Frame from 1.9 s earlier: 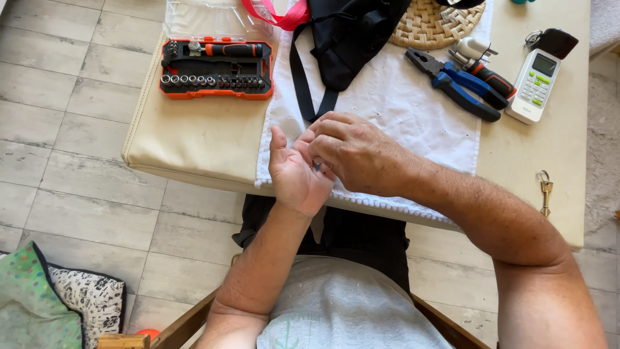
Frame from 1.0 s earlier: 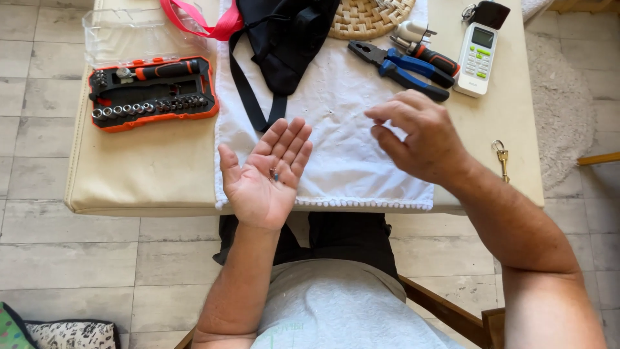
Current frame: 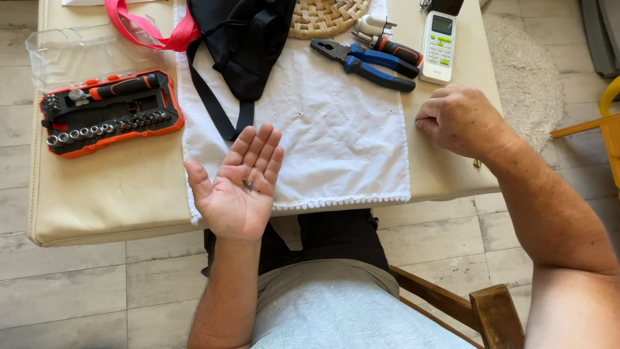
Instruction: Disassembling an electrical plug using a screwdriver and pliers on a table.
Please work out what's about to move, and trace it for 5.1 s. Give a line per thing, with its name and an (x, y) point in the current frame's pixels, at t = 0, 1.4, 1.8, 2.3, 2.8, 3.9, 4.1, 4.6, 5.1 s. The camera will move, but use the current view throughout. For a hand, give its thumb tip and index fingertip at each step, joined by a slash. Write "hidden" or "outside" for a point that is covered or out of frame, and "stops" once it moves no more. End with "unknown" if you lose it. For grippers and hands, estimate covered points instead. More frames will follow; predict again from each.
right hand: (420, 120)/(422, 125) (381, 100)/(389, 101) (372, 100)/(383, 100) (234, 186)/(241, 178) (265, 115)/(266, 111) (299, 114)/(304, 107) (306, 110)/(310, 107) (237, 181)/(242, 174) (238, 169)/(240, 165)

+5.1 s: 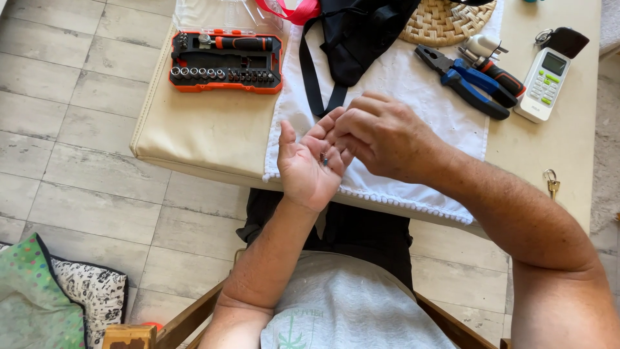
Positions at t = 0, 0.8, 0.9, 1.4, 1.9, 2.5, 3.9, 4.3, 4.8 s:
right hand: (334, 139)/(336, 136) (507, 156)/(505, 148) (504, 155)/(503, 149) (507, 147)/(509, 158) (512, 141)/(511, 150) (517, 139)/(510, 149) (486, 135)/(481, 132) (339, 142)/(340, 145) (318, 142)/(320, 144)

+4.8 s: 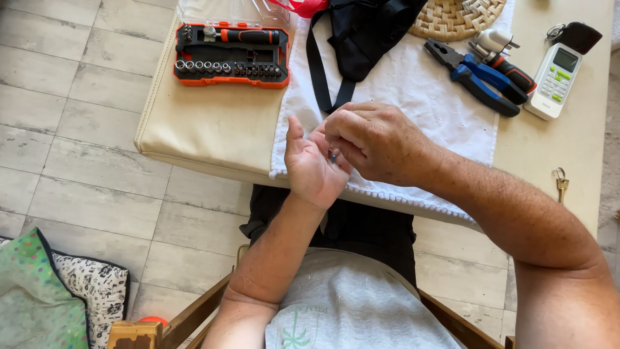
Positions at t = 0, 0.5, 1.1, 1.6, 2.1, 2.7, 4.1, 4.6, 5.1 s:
bunch of small screws and metal plug parts: (332, 156) (333, 158) (336, 158) (336, 156) (333, 157) (333, 158) (314, 156) (293, 160) (293, 160)
left hand: (286, 116)/(346, 105) (291, 117)/(353, 107) (293, 118)/(356, 108) (295, 117)/(357, 106) (291, 120)/(346, 110) (288, 121)/(351, 106) (267, 126)/(322, 108) (241, 130)/(302, 104) (240, 128)/(300, 104)
right hand: (330, 139)/(331, 141) (411, 97)/(417, 95) (417, 130)/(416, 122) (402, 121)/(415, 125) (350, 139)/(359, 136) (375, 132)/(377, 132) (318, 140)/(318, 138) (344, 151)/(345, 145) (337, 156)/(346, 146)

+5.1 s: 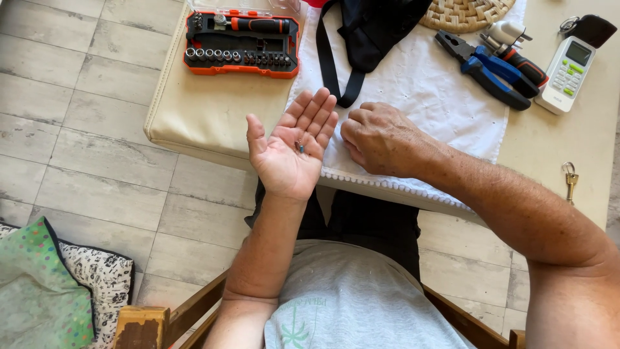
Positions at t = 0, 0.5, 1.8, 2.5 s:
bunch of small screws and metal plug parts: (300, 147) hidden (336, 133) (310, 127)
left hand: (249, 115)/(309, 91) (264, 111)/(328, 85) (293, 93)/(351, 81) (259, 87)/(326, 69)
right hand: (343, 146)/(352, 136) (304, 137)/(308, 129) (428, 147)/(435, 115) (376, 80)/(377, 51)

